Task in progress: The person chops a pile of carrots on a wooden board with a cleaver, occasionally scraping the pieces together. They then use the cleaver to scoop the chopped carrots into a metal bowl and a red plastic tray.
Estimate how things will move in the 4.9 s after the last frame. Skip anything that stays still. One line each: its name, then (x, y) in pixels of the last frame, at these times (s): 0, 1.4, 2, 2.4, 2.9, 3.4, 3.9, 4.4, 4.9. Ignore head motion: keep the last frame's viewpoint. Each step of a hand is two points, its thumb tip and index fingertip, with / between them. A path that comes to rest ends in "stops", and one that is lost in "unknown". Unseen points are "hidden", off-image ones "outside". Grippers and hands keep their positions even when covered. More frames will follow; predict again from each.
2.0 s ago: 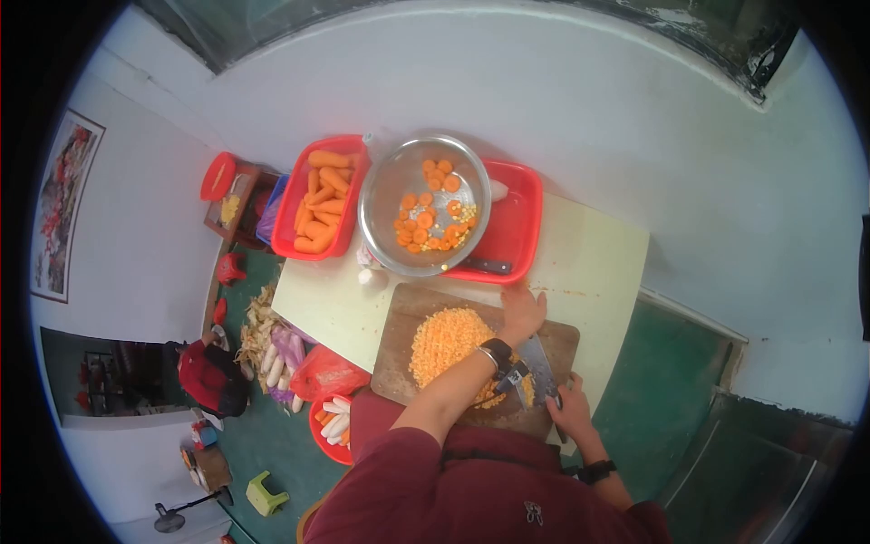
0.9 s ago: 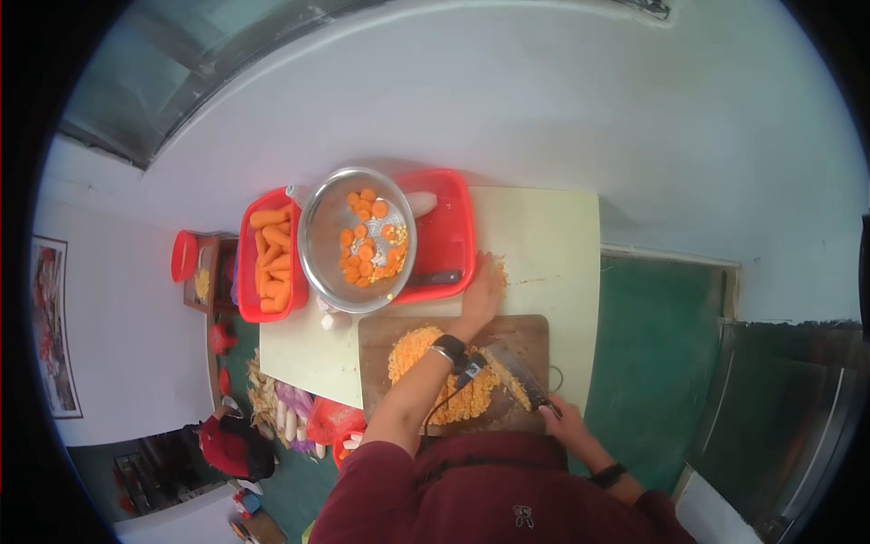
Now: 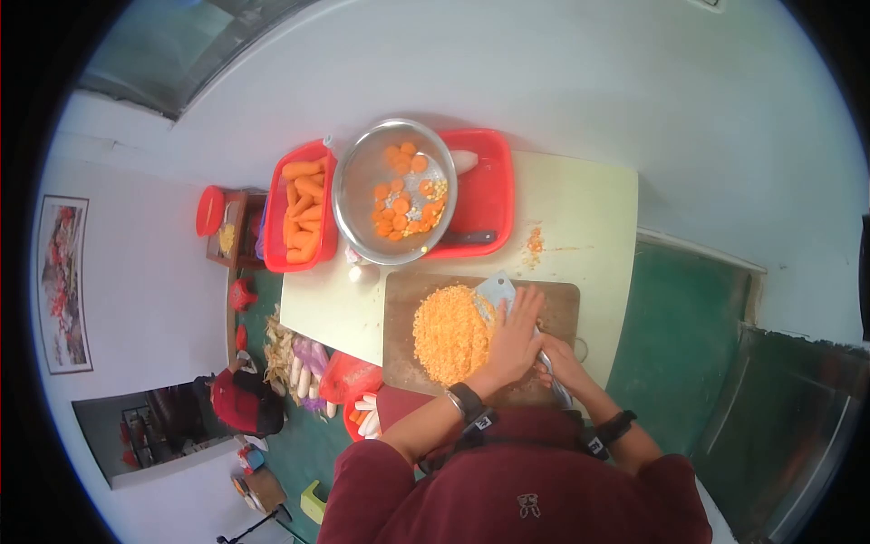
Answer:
steel cleaver: (500, 296) (547, 344) (611, 250) (562, 233) (555, 219) (556, 277) (410, 322) (526, 286) (534, 270)
left hand: (542, 336)/(541, 297) (470, 341)/(459, 310) (538, 254)/(511, 235) (544, 231)/(513, 226) (559, 222)/(528, 210) (558, 285)/(529, 258) (415, 322)/(389, 314) (400, 334)/(393, 321) (406, 331)/(409, 322)
right hand: (542, 343)/(533, 350) (590, 379)/(591, 367) (631, 282)/(626, 278) (592, 259)/(587, 257) (584, 252)/(580, 254) (576, 323)/(570, 320) (446, 347)/(446, 347) (561, 322)/(565, 304) (576, 274)/(575, 264)

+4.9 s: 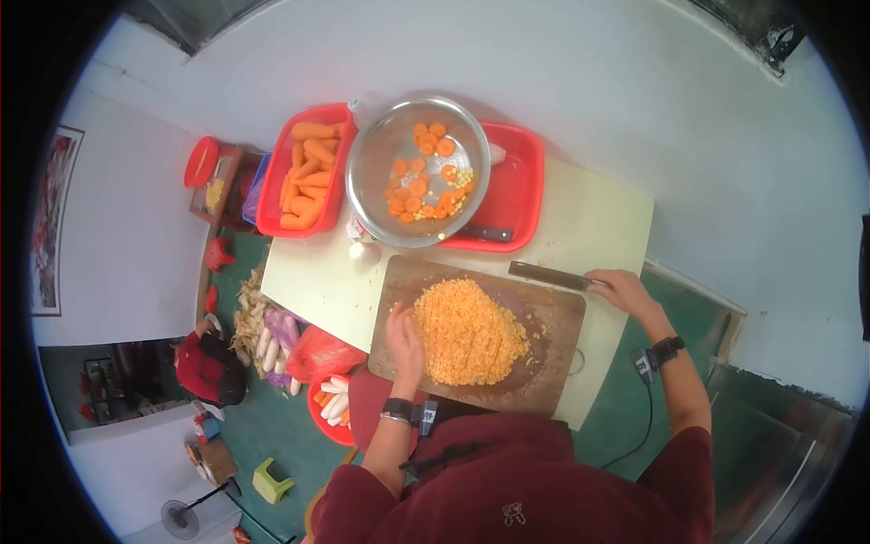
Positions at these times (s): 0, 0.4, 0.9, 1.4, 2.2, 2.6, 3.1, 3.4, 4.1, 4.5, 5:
steel cleaver: (551, 276) (554, 272) (560, 271) (608, 266) (574, 243) (560, 225) (583, 244) (535, 293) (441, 338) (516, 335) (524, 335)
left hand: (409, 320)/(412, 311) (412, 319)/(417, 312) (415, 318)/(418, 310) (515, 296)/(520, 282) (562, 242)/(537, 217) (564, 236)/(538, 218) (589, 267)/(566, 240) (546, 322)/(521, 290) (392, 343)/(371, 333) (375, 341)/(369, 334) (378, 337)/(378, 332)
right hand: (592, 287)/(590, 277) (590, 289)/(589, 279) (593, 292)/(595, 281) (626, 301)/(626, 297) (591, 272)/(587, 274) (578, 261)/(574, 261) (597, 295)/(595, 298) (554, 345)/(553, 349) (480, 367)/(481, 365) (535, 365)/(533, 362) (541, 366)/(541, 364)

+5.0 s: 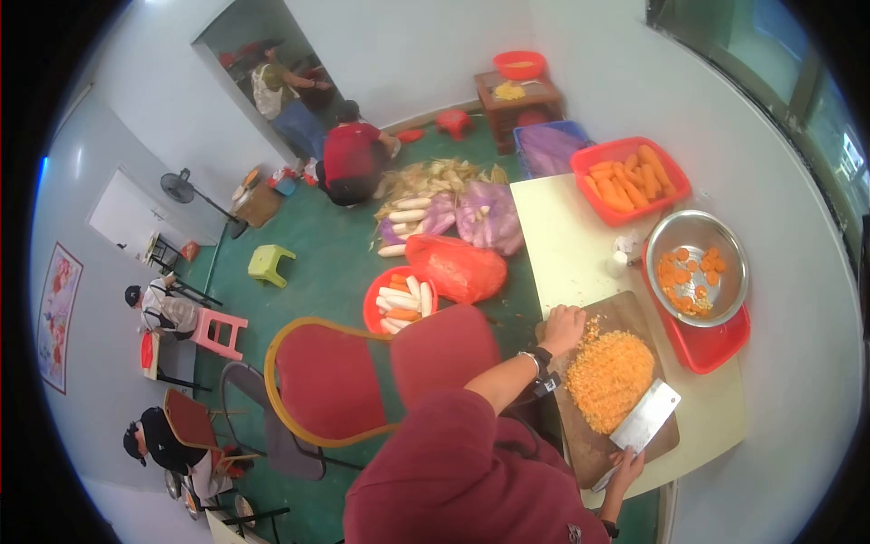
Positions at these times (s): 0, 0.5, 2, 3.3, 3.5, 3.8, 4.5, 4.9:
steel cleaver: (646, 418) (659, 432) (630, 367) (634, 351) (632, 354) (633, 352) (632, 343) (635, 354)
wooden cutting board: (609, 386) (621, 396) stops
left hand: (583, 314)/(578, 311) (590, 332)/(590, 321) (606, 361)/(621, 348) (610, 340)/(612, 338) (610, 340)/(612, 338) (612, 339)/(613, 338) (607, 337)/(611, 335) (601, 342)/(611, 339)
right hand: (630, 447)/(629, 445) (641, 459)/(642, 456) (606, 394)/(609, 398) (602, 361)/(606, 368) (599, 363)/(599, 370) (600, 360)/(601, 367) (598, 354)/(600, 361) (603, 363)/(605, 371)

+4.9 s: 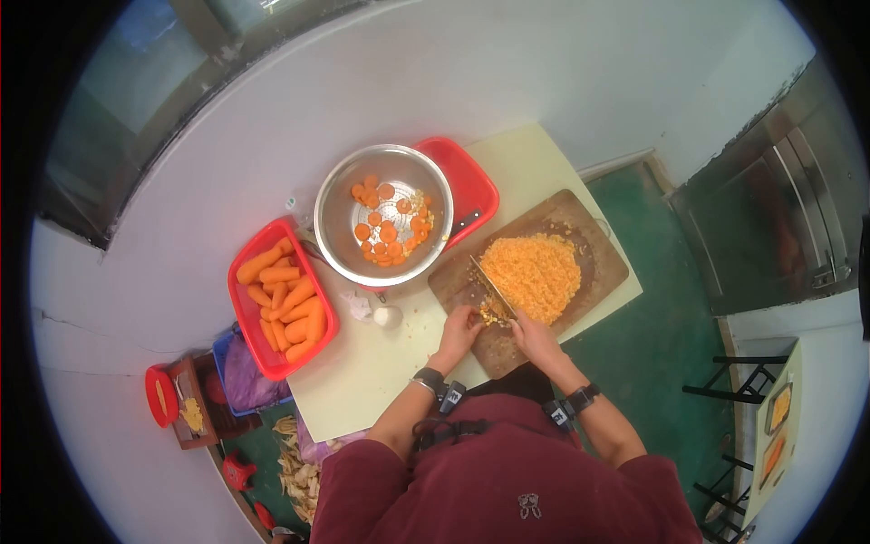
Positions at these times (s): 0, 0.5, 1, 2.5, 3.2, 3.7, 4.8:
steel cleaver: (493, 287) (495, 284) (483, 292) (481, 291) (486, 292) (492, 287) (479, 297)
left hand: (482, 326)/(477, 315) (491, 306)/(485, 301) (467, 307)/(463, 308) (465, 312)/(462, 311) (466, 314)/(462, 312) (487, 317)/(480, 315) (462, 308)/(459, 314)

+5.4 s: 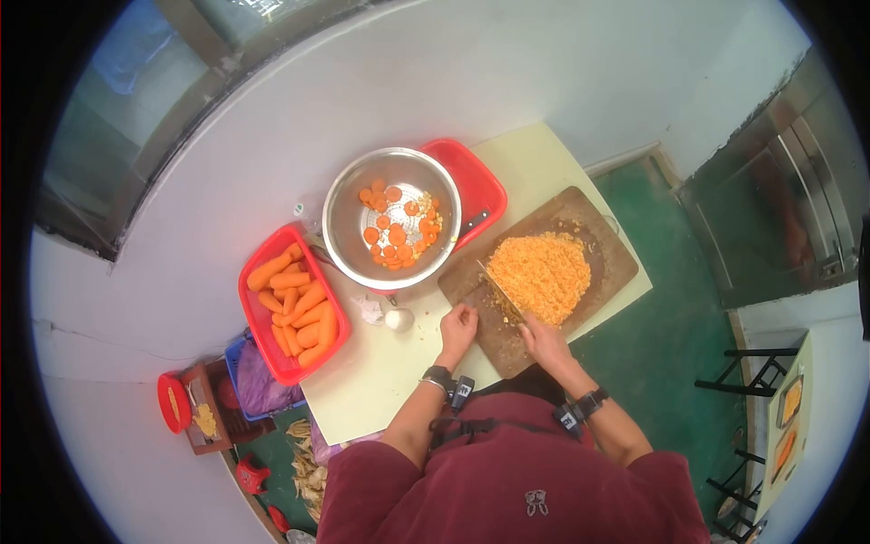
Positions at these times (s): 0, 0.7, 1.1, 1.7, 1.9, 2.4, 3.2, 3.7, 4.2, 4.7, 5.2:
steel cleaver: (500, 291) (505, 292) (502, 296) (508, 292) (508, 294) (503, 297) (510, 295) (499, 314) (506, 293) (498, 294) (492, 298)
right hand: (523, 330)/(526, 319) (525, 329)/(530, 320) (523, 331)/(528, 326) (531, 332)/(535, 323) (531, 332)/(536, 324) (525, 334)/(531, 328) (532, 334)/(538, 328) (524, 347)/(529, 340) (528, 330)/(533, 325) (519, 331)/(526, 326) (513, 335)/(519, 328)

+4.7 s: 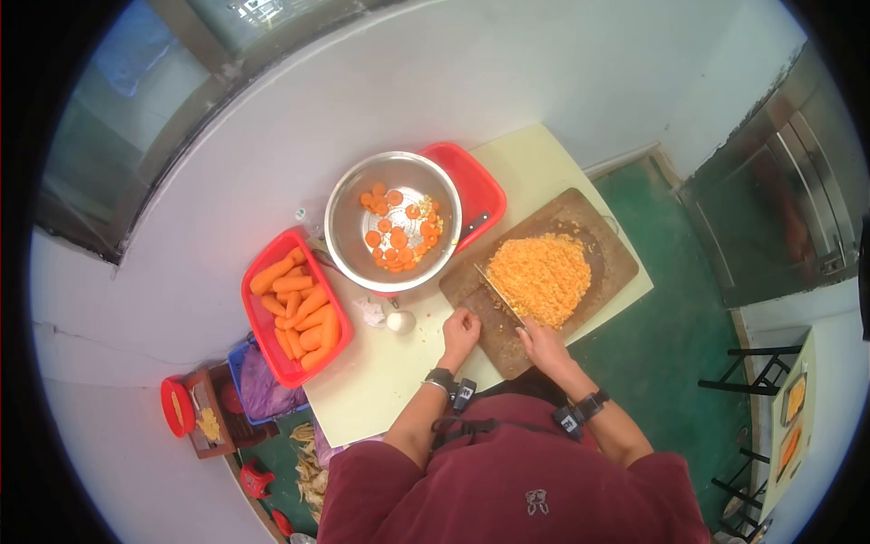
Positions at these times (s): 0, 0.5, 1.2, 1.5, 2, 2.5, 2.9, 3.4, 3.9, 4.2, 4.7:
steel cleaver: (499, 295) (493, 299) (508, 295) (507, 298) (505, 301) (513, 293) (516, 291) (506, 297) (482, 311) (512, 289) (487, 286)
left hand: (476, 317)/(471, 322) (475, 317)/(471, 322) (476, 317)/(471, 323) (476, 318)/(472, 323) (476, 319)/(472, 324) (492, 331)/(488, 334) (502, 314)/(505, 322) (462, 299)/(466, 312) (440, 315)/(446, 322) (435, 320)/(441, 327) (444, 315)/(450, 323)
right hand: (520, 332)/(526, 326) (514, 336)/(520, 328) (530, 331)/(534, 323) (527, 336)/(533, 330) (527, 339)/(533, 332) (534, 332)/(539, 324) (534, 330)/(540, 325) (524, 334)/(530, 329) (504, 342)/(511, 339) (527, 324)/(531, 323) (502, 317)/(507, 314)

